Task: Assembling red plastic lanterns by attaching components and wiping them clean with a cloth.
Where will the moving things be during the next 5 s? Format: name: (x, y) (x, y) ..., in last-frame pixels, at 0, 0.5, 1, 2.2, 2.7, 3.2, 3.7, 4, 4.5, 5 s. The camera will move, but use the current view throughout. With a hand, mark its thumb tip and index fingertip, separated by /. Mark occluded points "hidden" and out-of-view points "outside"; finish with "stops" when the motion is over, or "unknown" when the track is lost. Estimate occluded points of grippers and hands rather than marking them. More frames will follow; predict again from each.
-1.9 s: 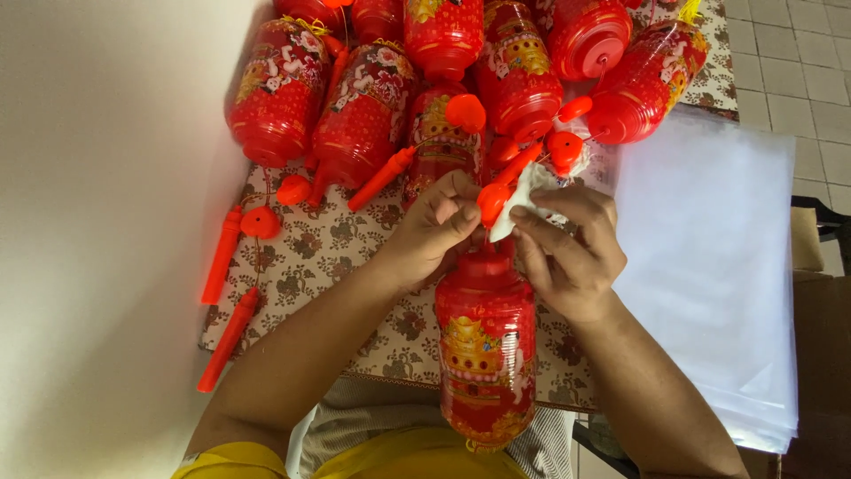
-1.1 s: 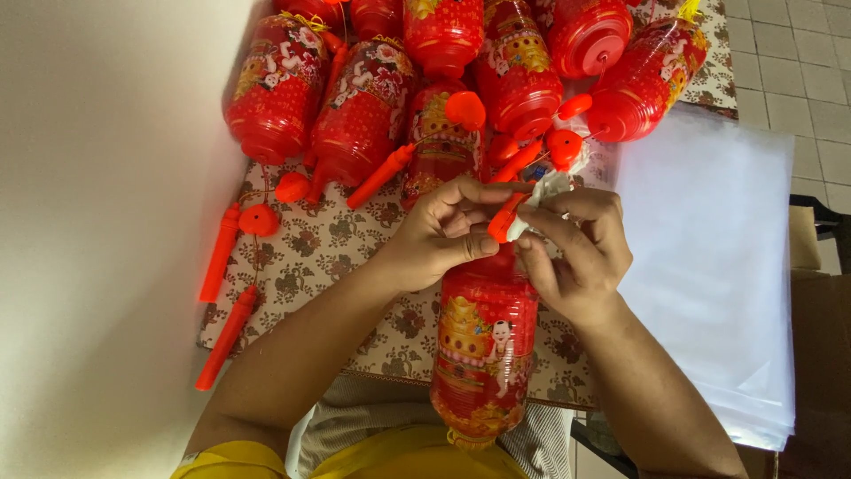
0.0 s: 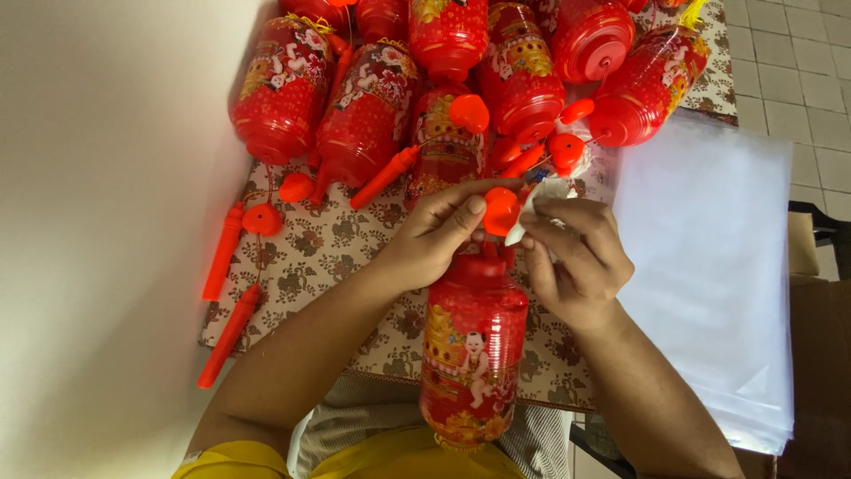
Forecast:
small white wiping cloth: (537, 205) (542, 202) (535, 206) (530, 230) (541, 216) (540, 212) (535, 228) (526, 226) (522, 234) (530, 229)
left hand: (487, 198)/(522, 177) (492, 213)/(516, 192) (494, 224)/(512, 200) (513, 255)/(507, 209) (516, 260)/(511, 214) (498, 234)/(509, 204) (491, 205)/(520, 177) (486, 205)/(510, 178) (491, 219)/(500, 203) (481, 217)/(498, 214)
right hand: (530, 230)/(522, 219) (534, 220)/(528, 210) (534, 223)/(530, 204) (521, 248)/(519, 241) (532, 235)/(531, 229) (552, 213)/(543, 206) (514, 227)/(529, 208) (514, 231)/(524, 214) (499, 226)/(503, 214) (509, 225)/(514, 210)

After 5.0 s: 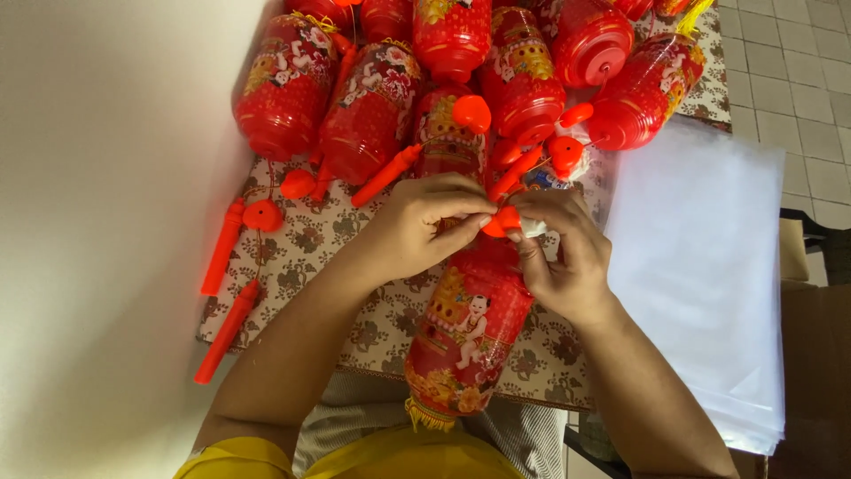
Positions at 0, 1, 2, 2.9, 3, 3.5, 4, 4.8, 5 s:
red plastic lantern with heart ornaments: (469, 326) (446, 306) (446, 306) (447, 304) (448, 302) (443, 303) (441, 302) (444, 303) (444, 310)
small white wiping cloth: (533, 228) (525, 237) (541, 225) (533, 231) (528, 234) (516, 240) (512, 243) (520, 213) (528, 207)
left hand: (485, 215)/(502, 212) (497, 223)/(492, 221) (489, 210)/(503, 195) (491, 207)/(501, 200) (491, 212)/(501, 206) (484, 217)/(491, 216) (478, 218)/(482, 222) (484, 208)/(493, 181) (487, 224)/(488, 202)
right hand: (513, 223)/(518, 208) (525, 213)/(508, 212) (530, 216)/(532, 198) (520, 222)/(523, 206) (518, 219)/(516, 210) (512, 219)/(499, 215) (504, 221)/(492, 219) (536, 233)/(523, 181) (537, 209)/(531, 187)

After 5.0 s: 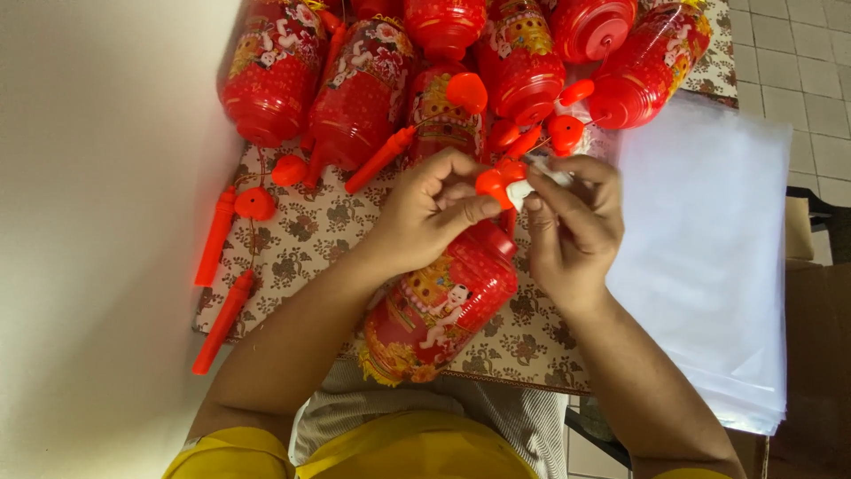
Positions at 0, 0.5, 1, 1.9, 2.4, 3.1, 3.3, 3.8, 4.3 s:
red plastic lantern with heart ornaments: (441, 297) (452, 309) (455, 310) (460, 315) (461, 320) (458, 318) (459, 324) stops
small white wiping cloth: (527, 189) (524, 211) (538, 200) (538, 206) (551, 209) (512, 205) (513, 208) (530, 192) (521, 193)
left hand: (485, 208)/(485, 185) (503, 229)/(495, 199) (501, 227)/(498, 191) (508, 230)/(501, 191) (504, 229)/(504, 198) (494, 209)/(509, 156) (497, 213)/(514, 172) (501, 221)/(518, 185) (500, 222)/(516, 165)
right hand: (535, 190)/(529, 167) (520, 213)/(524, 206) (528, 211)/(529, 202) (527, 207)/(529, 195) (545, 197)/(537, 185) (525, 202)/(519, 196) (524, 204)/(514, 195) (525, 215)/(516, 208) (528, 198)/(525, 189)

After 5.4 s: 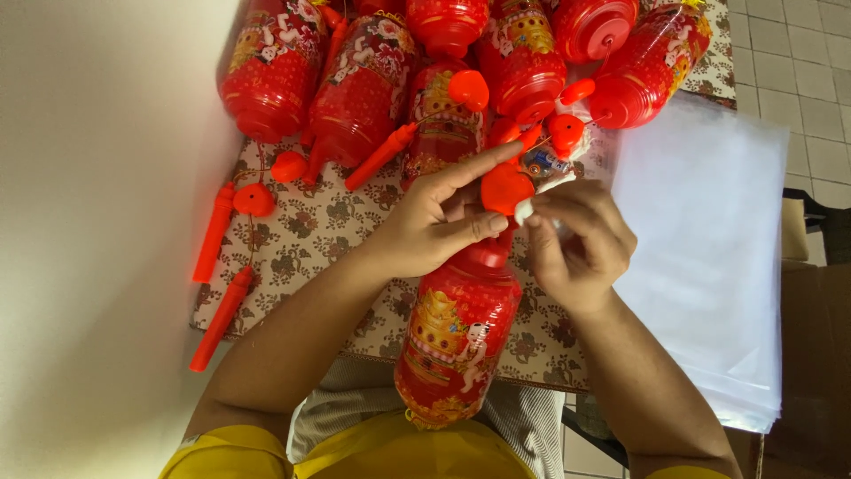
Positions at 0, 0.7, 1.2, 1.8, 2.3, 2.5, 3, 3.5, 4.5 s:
red plastic lantern with heart ornaments: (459, 330) (467, 334) (448, 322) (454, 325) (446, 324) (445, 320) (446, 321) (459, 324) (443, 319)
small white wiping cloth: (528, 206) (528, 195) (514, 195) (518, 199) (527, 188) (533, 181) (535, 179) (528, 183) (514, 200)
left hand: (506, 223)/(517, 143) (505, 218)/(527, 158) (498, 217)/(513, 167) (507, 224)/(530, 168) (498, 216)/(521, 166) (492, 208)/(517, 155) (494, 209)/(517, 159) (497, 213)/(506, 160) (509, 232)/(488, 188)
right hand: (531, 208)/(533, 201) (532, 195)/(533, 189) (524, 198)/(519, 192) (527, 202)/(523, 191) (557, 182)/(528, 185) (570, 178)/(537, 183) (561, 172)/(542, 177) (531, 196)/(523, 188) (518, 209)/(511, 205)

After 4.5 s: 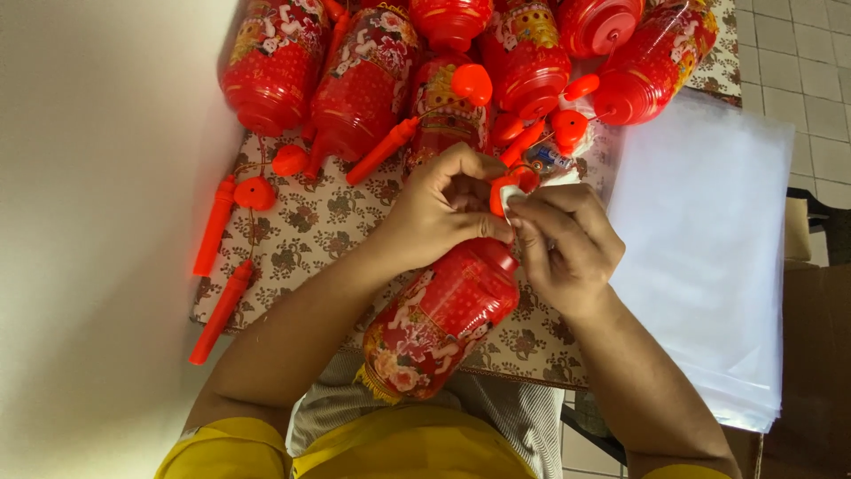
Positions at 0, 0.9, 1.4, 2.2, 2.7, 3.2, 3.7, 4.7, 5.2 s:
red plastic lantern with heart ornaments: (443, 315) (453, 317) (444, 316) (456, 314) (469, 311) (469, 305) (449, 320) (462, 320) (454, 325)
small white wiping cloth: (516, 196) (522, 185) (524, 185) (517, 193) (530, 183) (545, 166) (535, 173) (512, 198) (533, 189)
left hand: (510, 229)/(490, 184) (503, 214)/(493, 170) (494, 198)/(506, 154) (497, 194)/(508, 150) (505, 212)/(507, 174) (498, 206)/(504, 165) (480, 179)/(515, 159) (482, 175)/(507, 178) (489, 190)/(518, 189)
right hand: (520, 205)/(513, 201) (531, 187)/(521, 188) (538, 198)/(523, 191) (520, 202)/(510, 197) (535, 188)/(527, 184) (553, 178)/(543, 174) (546, 185)/(532, 178) (508, 205)/(498, 205) (541, 197)/(534, 183)

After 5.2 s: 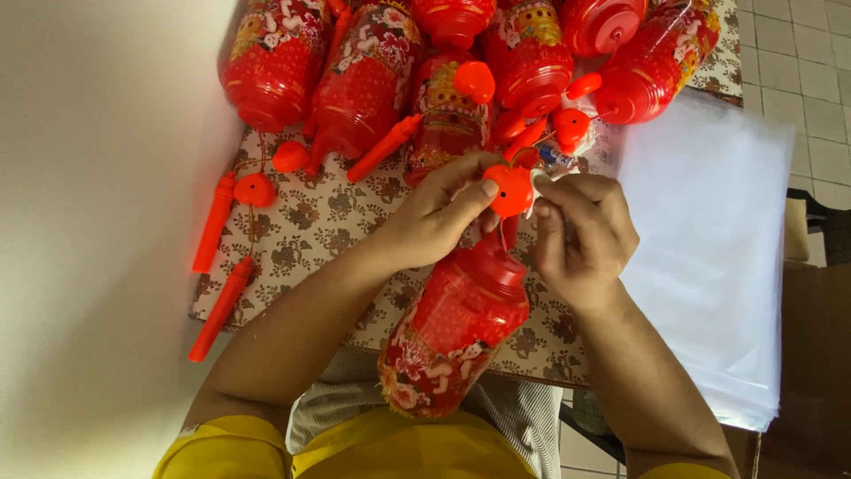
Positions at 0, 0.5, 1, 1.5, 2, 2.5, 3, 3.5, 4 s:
red plastic lantern with heart ornaments: (456, 322) (470, 309) (466, 302) (461, 303) (461, 305) (463, 296) (472, 298) (464, 298) (469, 303)
small white wiping cloth: (537, 186) (543, 176) (552, 169) (549, 197) (547, 197) (546, 187) (544, 178) (528, 184) (528, 192)
left hand: (493, 187)/(522, 186) (504, 191)/(523, 158) (506, 198)/(520, 163) (496, 187)/(524, 152) (488, 178)/(517, 148) (479, 167)/(501, 133) (496, 183)/(519, 143) (516, 205)/(530, 161) (505, 193)/(520, 148)
right hand: (546, 195)/(538, 181) (542, 185)/(538, 171) (557, 184)/(544, 174) (529, 190)/(541, 159) (533, 194)/(536, 165) (535, 183)/(538, 160) (539, 178)/(549, 161) (523, 198)/(522, 190) (527, 205)/(525, 192)

